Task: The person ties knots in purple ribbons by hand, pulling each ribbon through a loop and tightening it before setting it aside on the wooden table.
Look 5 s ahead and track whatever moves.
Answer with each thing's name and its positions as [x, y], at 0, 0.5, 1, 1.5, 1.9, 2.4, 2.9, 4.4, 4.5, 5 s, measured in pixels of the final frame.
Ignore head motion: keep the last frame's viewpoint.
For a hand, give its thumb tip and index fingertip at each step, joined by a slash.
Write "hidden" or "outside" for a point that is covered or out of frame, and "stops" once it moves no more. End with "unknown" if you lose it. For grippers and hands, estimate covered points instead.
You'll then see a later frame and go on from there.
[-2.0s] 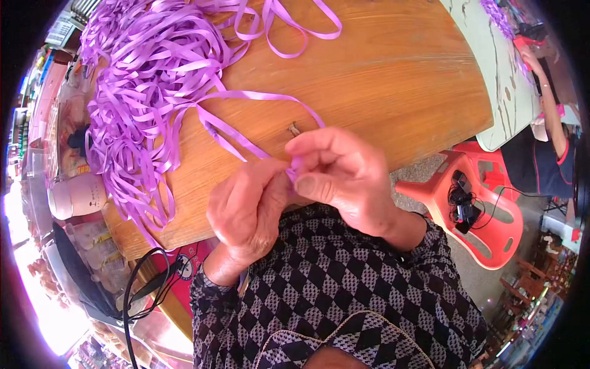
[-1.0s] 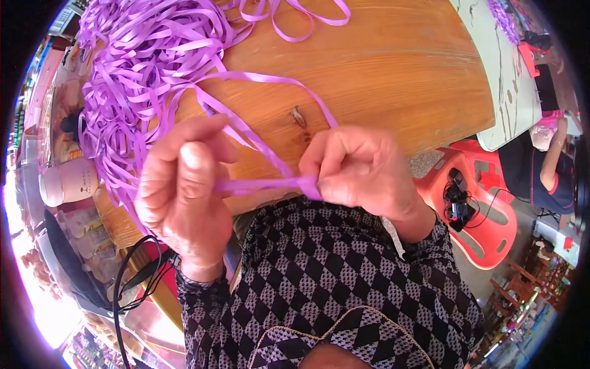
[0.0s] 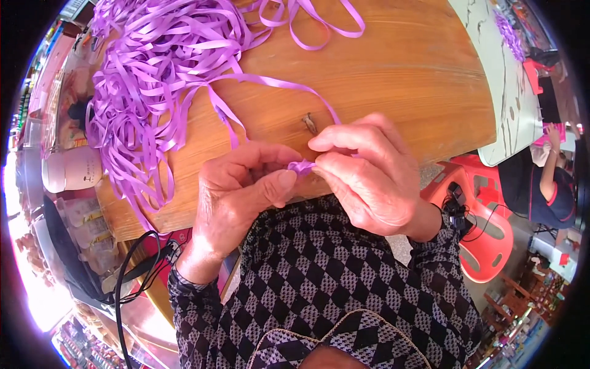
purple ribbon: [301, 167] [301, 166] [305, 169] [314, 174] [318, 175] [323, 174] stops
left hand: [297, 173]/[295, 158] [299, 172]/[297, 163] [301, 171]/[298, 164] [308, 177]/[309, 169] [308, 177]/[309, 169] [312, 172]/[316, 165] [317, 180]/[316, 178] [312, 180]/[312, 177] [310, 180]/[310, 176] [313, 182]/[315, 179]
right hand: [326, 164]/[327, 162] [318, 168]/[323, 160] [319, 167]/[324, 159] [325, 182]/[330, 166] [317, 195]/[319, 162] [323, 190]/[332, 167] [321, 191]/[332, 169] [333, 171]/[327, 169] [333, 169]/[327, 167] [342, 170]/[337, 165]

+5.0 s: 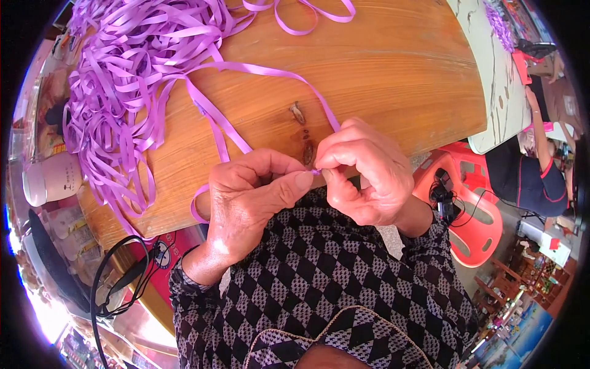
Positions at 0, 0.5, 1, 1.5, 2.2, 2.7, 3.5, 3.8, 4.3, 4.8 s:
purple ribbon: [315, 172] [319, 165] [311, 182] [306, 173] [304, 172] [319, 188] [167, 219] [196, 125] [177, 109] [262, 23]
left hand: [304, 177]/[305, 173] [312, 172]/[311, 168] [299, 180]/[296, 178] [287, 179]/[283, 176] [285, 179]/[283, 177] [306, 206]/[302, 203] [157, 190]/[139, 176] [163, 159]/[135, 125] [138, 81]/[161, 81] [146, 97]/[145, 66]
right hand: [333, 162]/[330, 158] [330, 168]/[330, 141] [324, 184]/[330, 176] [325, 184]/[322, 155] [328, 168]/[320, 159] [335, 170]/[333, 166] [245, 130]/[236, 124] [227, 151]/[213, 139] [196, 137]/[168, 77] [319, 40]/[316, 39]

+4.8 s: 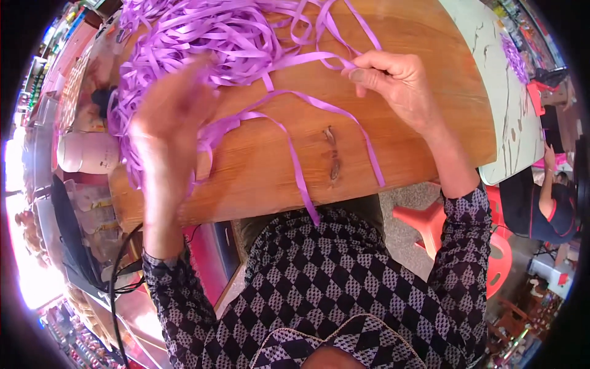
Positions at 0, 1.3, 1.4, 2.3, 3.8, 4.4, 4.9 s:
purple ribbon: [309, 58] [320, 160] [322, 160] [321, 171] [328, 163] [301, 172] [316, 172]
left hand: [209, 101]/[212, 75] [332, 175]/[334, 158] [333, 179]/[330, 168] [314, 162]/[315, 146] [316, 154]/[323, 155] [269, 134]/[255, 89] [320, 185]/[319, 149]
right hand: [351, 77]/[349, 75] [346, 155]/[353, 148] [339, 150]/[347, 143] [328, 149]/[322, 145] [330, 169]/[331, 163] [339, 194]/[344, 190] [350, 176]/[352, 172]

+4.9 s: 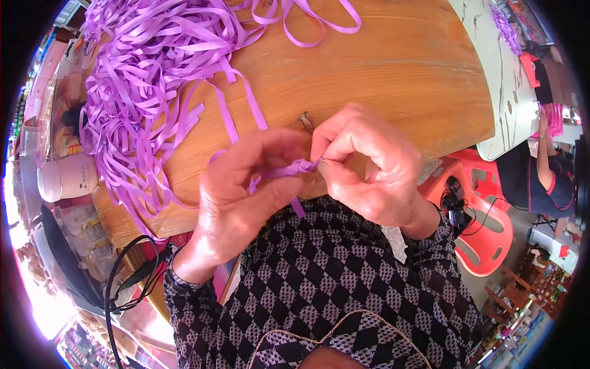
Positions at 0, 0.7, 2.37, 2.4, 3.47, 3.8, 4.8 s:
purple ribbon: [293, 168] [304, 157] [319, 173] [318, 174] [312, 173] [311, 178] [318, 163]
left hand: [299, 183]/[295, 140] [293, 163]/[296, 156] [303, 178]/[306, 169] [304, 177]/[308, 169] [294, 178]/[291, 176] [297, 181]/[292, 177] [304, 169]/[307, 165]
right hand: [334, 170]/[335, 165] [328, 153]/[327, 150] [319, 180]/[320, 160] [317, 183]/[318, 159] [327, 178]/[332, 166] [323, 184]/[328, 172] [338, 167]/[339, 122]

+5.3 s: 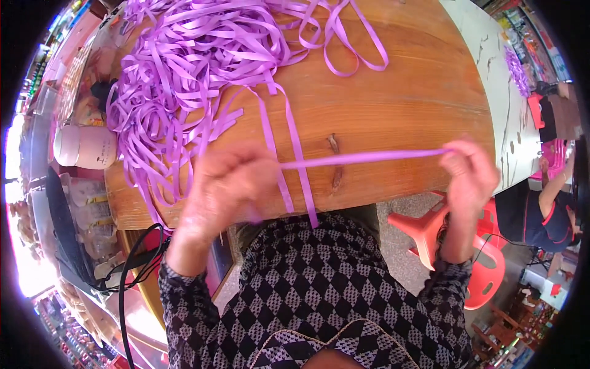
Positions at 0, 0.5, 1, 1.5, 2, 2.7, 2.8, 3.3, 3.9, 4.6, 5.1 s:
purple ribbon: [360, 158] [345, 134] [340, 117] [342, 175] [336, 179] [343, 177] [340, 173] [341, 174] [350, 167] [330, 144] [326, 153]
bunch of purple ribbon loops: [341, 33] [341, 33] [341, 33] [341, 33] [341, 33] [341, 33] [341, 33] [406, 22] [525, 119] stops
left hand: [271, 168]/[273, 176] [159, 136]/[162, 151] [121, 109]/[132, 95] [329, 172]/[333, 154] [326, 179]/[328, 171] [318, 159]/[316, 159] [318, 157]/[315, 157] [316, 160]/[316, 159] [332, 129]/[328, 134] [312, 127]/[322, 131] [316, 149]/[317, 146]
right hand: [445, 159]/[448, 146] [514, 153]/[513, 152] [510, 160]/[506, 149] [360, 172]/[354, 146] [343, 185]/[346, 169] [347, 100]/[354, 96] [343, 29]/[362, 36] [453, 21]/[460, 25] [364, 140]/[359, 113] [342, 149]/[343, 138] [339, 154]/[338, 144]

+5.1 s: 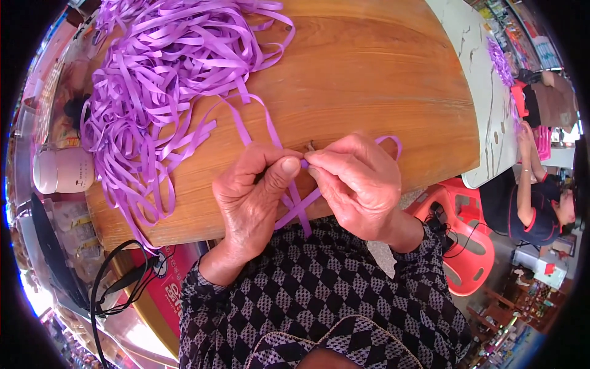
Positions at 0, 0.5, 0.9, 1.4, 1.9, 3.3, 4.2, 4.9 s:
purple ribbon: [304, 164] [305, 167] [304, 175] [303, 172] [299, 173] [398, 109] hidden hidden
purple ribbon: [272, 129] [272, 129] [272, 129] [272, 129] [272, 129] [272, 129] [263, 163] [311, 190]
left hand: [294, 160]/[294, 157] [296, 173]/[299, 159] [291, 175]/[294, 165] [292, 173]/[293, 159] [290, 172]/[286, 168] [273, 169]/[256, 126] [206, 132]/[209, 102] [291, 196]/[290, 198]
right hand: [318, 164]/[316, 155] [313, 169]/[319, 159] [310, 176]/[316, 166] [308, 175]/[316, 166] [302, 175]/[311, 169] [474, 67]/[466, 57] [290, 188]/[300, 179] [346, 178]/[347, 173]

